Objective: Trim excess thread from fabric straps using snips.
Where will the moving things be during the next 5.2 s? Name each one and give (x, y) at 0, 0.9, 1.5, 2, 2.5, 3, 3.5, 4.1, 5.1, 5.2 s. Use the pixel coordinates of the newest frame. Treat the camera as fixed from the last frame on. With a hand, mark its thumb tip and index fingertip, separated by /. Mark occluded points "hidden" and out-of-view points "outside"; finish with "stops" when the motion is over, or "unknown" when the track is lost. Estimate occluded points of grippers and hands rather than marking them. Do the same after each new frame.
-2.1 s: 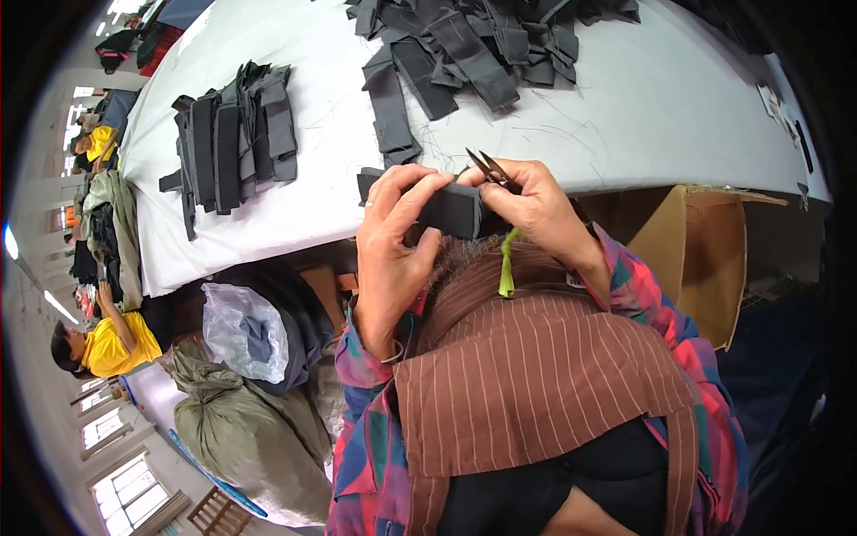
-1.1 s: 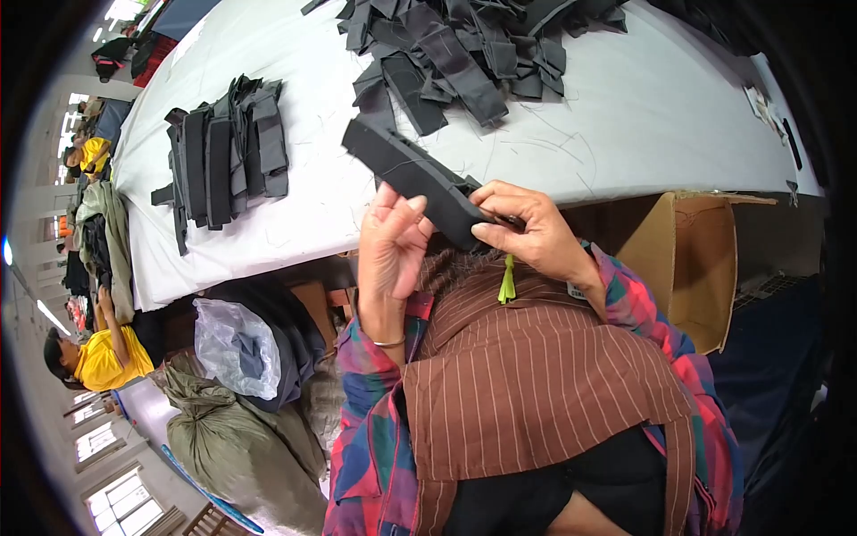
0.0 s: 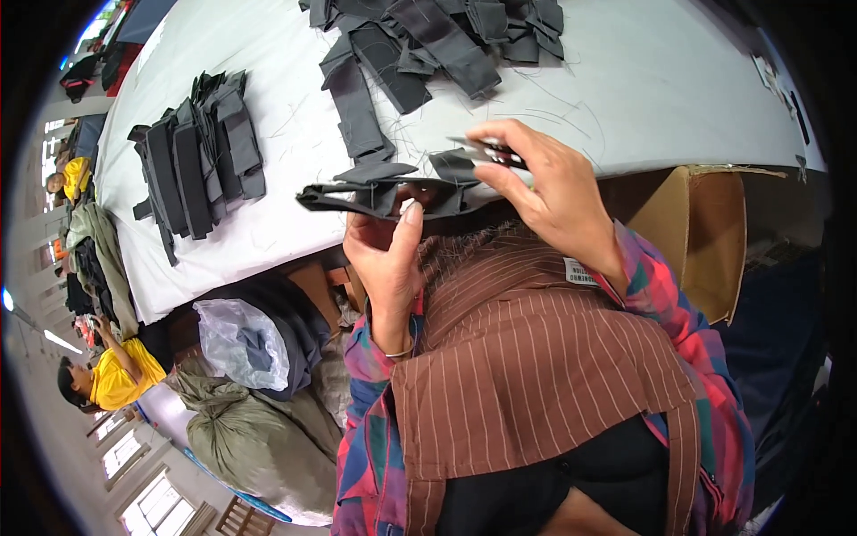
dark gray fabric strap: (395, 196) (390, 181) (389, 179) (386, 177) (385, 181) (385, 183) (387, 182) (393, 185) (416, 200) (416, 200)
black thread snips with green tassel: (490, 151) (500, 176) (491, 157) (488, 180) (486, 185) (484, 184) (470, 183) hidden (453, 166) (453, 165)
left hand: (415, 207)/(393, 179) (421, 208)/(375, 171) (422, 208)/(373, 168) (422, 208)/(370, 164) (428, 209)/(379, 180) (431, 209)/(378, 179) (428, 212)/(378, 183) (439, 218)/(388, 191) (408, 208)/(419, 174) (408, 206)/(420, 175)
right hand: (479, 172)/(481, 137) (488, 179)/(490, 167) (484, 162)/(485, 151) (485, 183)/(485, 173) (483, 189)/(485, 180) (481, 188)/(485, 180) (469, 188)/(467, 174) (457, 190)/(454, 181) (460, 175)/(445, 155) (458, 176)/(447, 156)

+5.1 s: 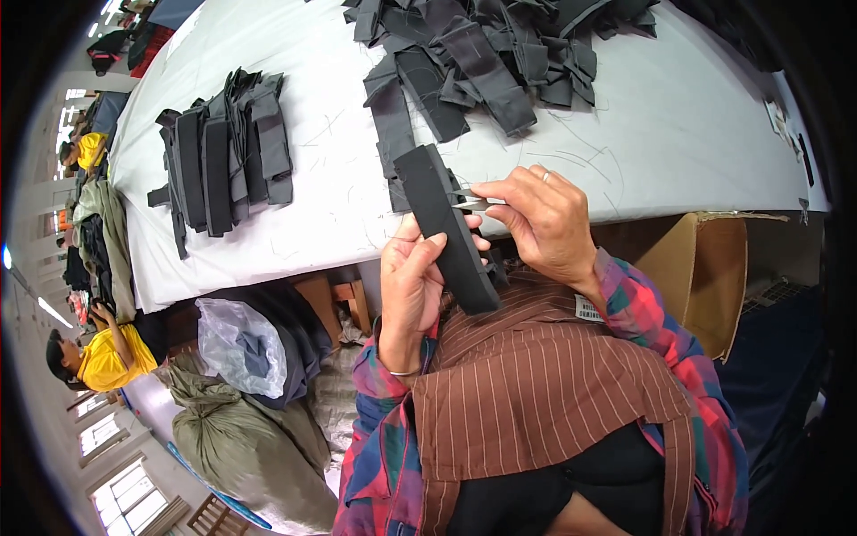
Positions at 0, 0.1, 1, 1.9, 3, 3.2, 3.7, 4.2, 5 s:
black thread snips with green tassel: (487, 201) (486, 200) (489, 194) (462, 215) (491, 174) (484, 181) (486, 186) (506, 190) (498, 252)
left hand: (440, 236)/(452, 204) (440, 234)/(453, 205) (443, 232)/(454, 212) (459, 237)/(431, 216) (455, 241)/(430, 192) (456, 246)/(425, 190) (438, 247)/(450, 201) (421, 249)/(448, 229) (436, 240)/(449, 236)
right hand: (492, 209)/(481, 190) (490, 211)/(482, 191) (493, 201)/(488, 185) (471, 214)/(465, 205) (491, 180)/(489, 164) (494, 187)/(480, 166) (506, 199)/(455, 194) (504, 200)/(486, 174) (485, 263)/(481, 251)

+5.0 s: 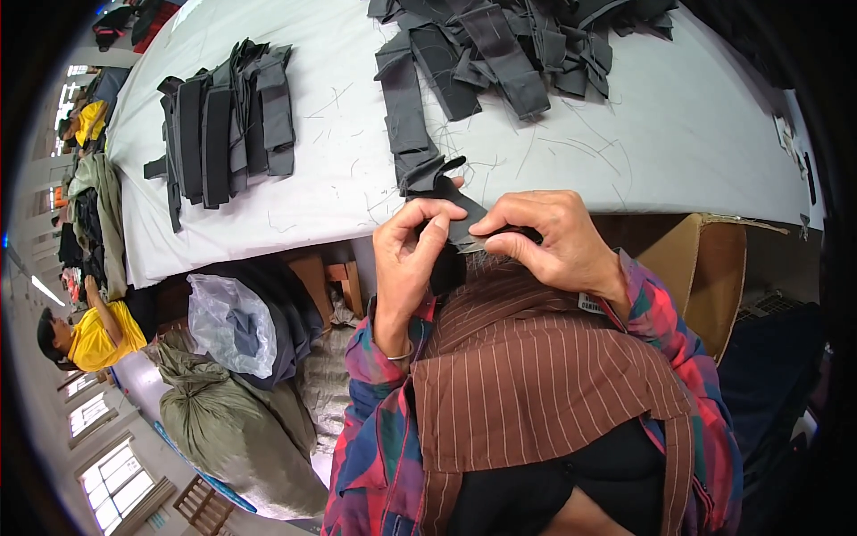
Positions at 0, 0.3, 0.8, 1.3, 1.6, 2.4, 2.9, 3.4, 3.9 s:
dark gray fabric strap: (455, 214) (449, 217) (454, 216) (449, 231) (440, 228) stops
black thread snips with green tassel: (506, 233) (505, 227) (478, 216) (503, 201) (501, 210) (497, 198) (487, 217) stops
left hand: (442, 218)/(456, 215) (445, 227)/(445, 177) (461, 235)/(455, 175) (435, 230)/(443, 220) (455, 228)/(443, 195) (408, 217)/(439, 193) (399, 217)/(436, 195) (425, 227)/(441, 196) (435, 226)/(442, 195)
right hand: (492, 244)/(488, 232) (495, 236)/(494, 226) (485, 219)/(486, 209) (503, 205)/(502, 197) (496, 212)/(499, 204) (492, 204)/(493, 202) (489, 219)/(485, 213) (492, 218)/(489, 213) (493, 219)/(492, 209)

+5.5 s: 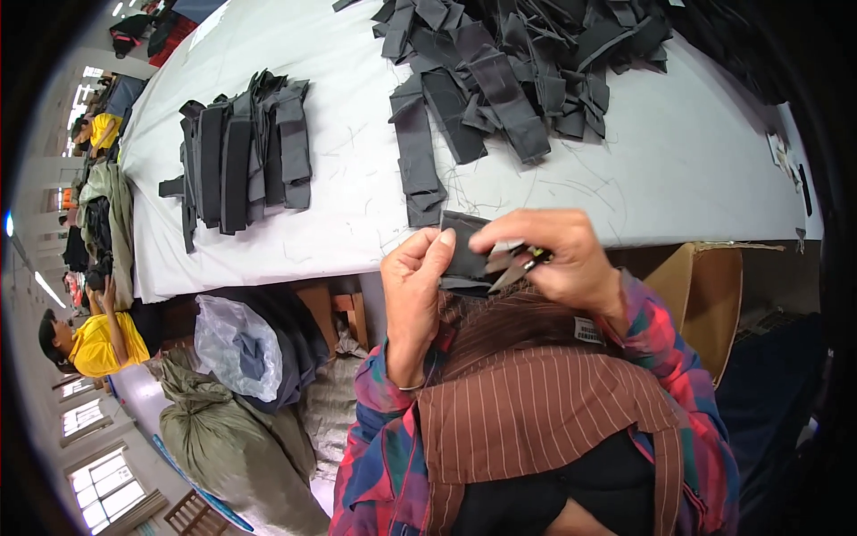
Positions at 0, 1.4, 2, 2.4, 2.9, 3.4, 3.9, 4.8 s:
dark gray fabric strap: (463, 252) (452, 262) (465, 265) (472, 280) (461, 281) (458, 283) (444, 236) (437, 220)
black thread snips with green tassel: (517, 264) (513, 225) (512, 235) (519, 229) (519, 237) (506, 253) (526, 260) (499, 261)
left hand: (444, 231)/(460, 239) (467, 259)/(459, 259) (473, 262)/(466, 259) (458, 252)/(458, 272) (437, 243)/(441, 277) (437, 239)/(446, 271) (454, 270)/(424, 273) (459, 256)/(433, 260)
right hand: (513, 269)/(482, 251) (515, 229)/(513, 219) (515, 236)/(514, 229) (523, 238)/(520, 221) (522, 248)/(520, 231) (512, 255)/(508, 245) (525, 268)/(517, 251) (502, 272)/(500, 256)

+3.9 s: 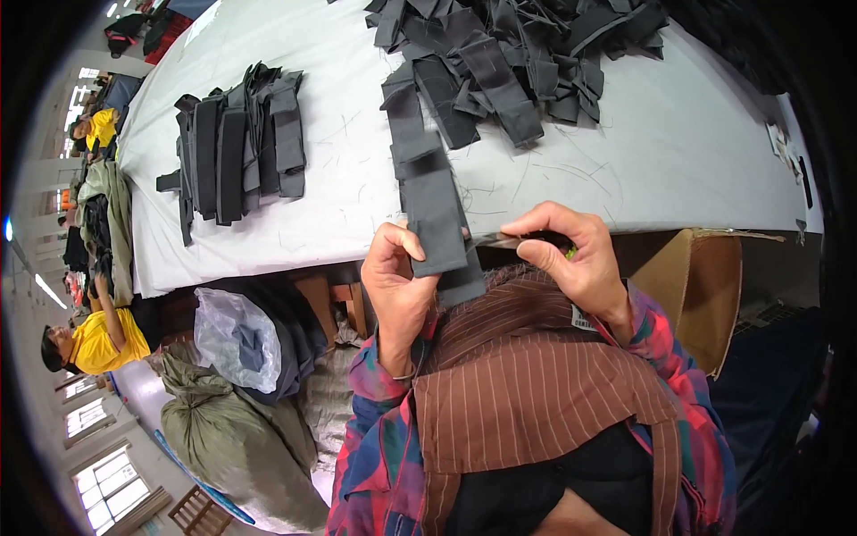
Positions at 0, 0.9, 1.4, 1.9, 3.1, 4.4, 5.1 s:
dark gray fabric strap: (437, 218) (431, 203) (434, 206) (435, 205) (440, 216) (460, 222) (467, 226)
black thread snips with green tassel: (520, 241) (492, 243) (490, 230) (480, 269) (494, 214) (498, 213) (496, 220)
left hand: (448, 252)/(417, 256) (453, 239)/(426, 243) (455, 243)/(432, 246) (434, 230)/(414, 217) (446, 245)/(433, 227) (468, 256)/(462, 241) (479, 255)/(466, 246)
right hand: (519, 249)/(510, 232) (495, 254)/(493, 237) (479, 240)/(478, 221) (484, 267)/(468, 259) (487, 224)/(491, 208) (488, 219)/(488, 205) (477, 225)/(479, 221)

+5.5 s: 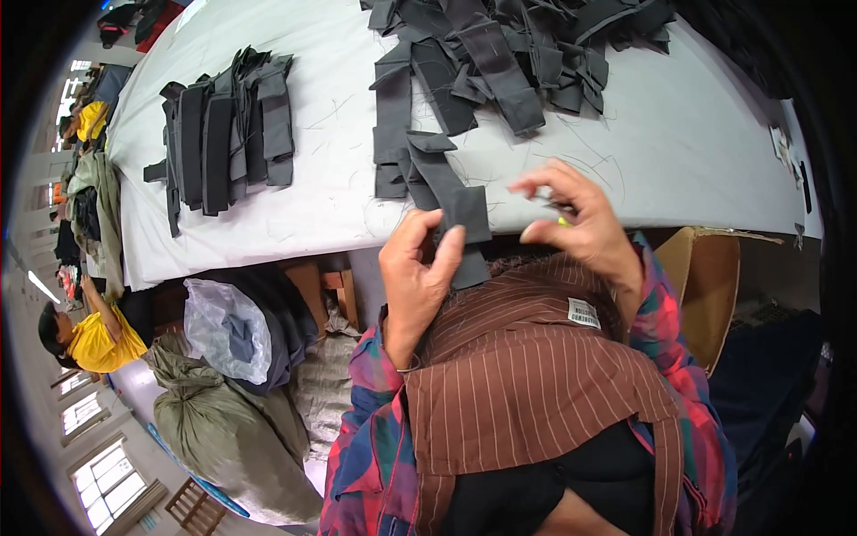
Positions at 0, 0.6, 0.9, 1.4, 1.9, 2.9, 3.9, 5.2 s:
dark gray fabric strap: (451, 205) (466, 224) (469, 226) (433, 218) (455, 191) (460, 188) (461, 189) (418, 208)
black thread snips with green tassel: (549, 201) (546, 205) (553, 226) (512, 241) (524, 203) (514, 200) (515, 201) (531, 195)
left hand: (460, 232)/(445, 221) (420, 202)/(421, 185) (434, 201)/(470, 194) (420, 197)/(411, 184) (465, 191)/(445, 165) (474, 204)/(460, 170) (476, 205)/(460, 173) (409, 220)/(406, 179)
right hand: (514, 221)/(520, 209) (512, 221)/(515, 221) (523, 249)/(522, 248) (504, 253)/(509, 248) (523, 209)/(520, 194) (519, 209)/(511, 195) (521, 200)/(515, 196) (531, 202)/(523, 193)

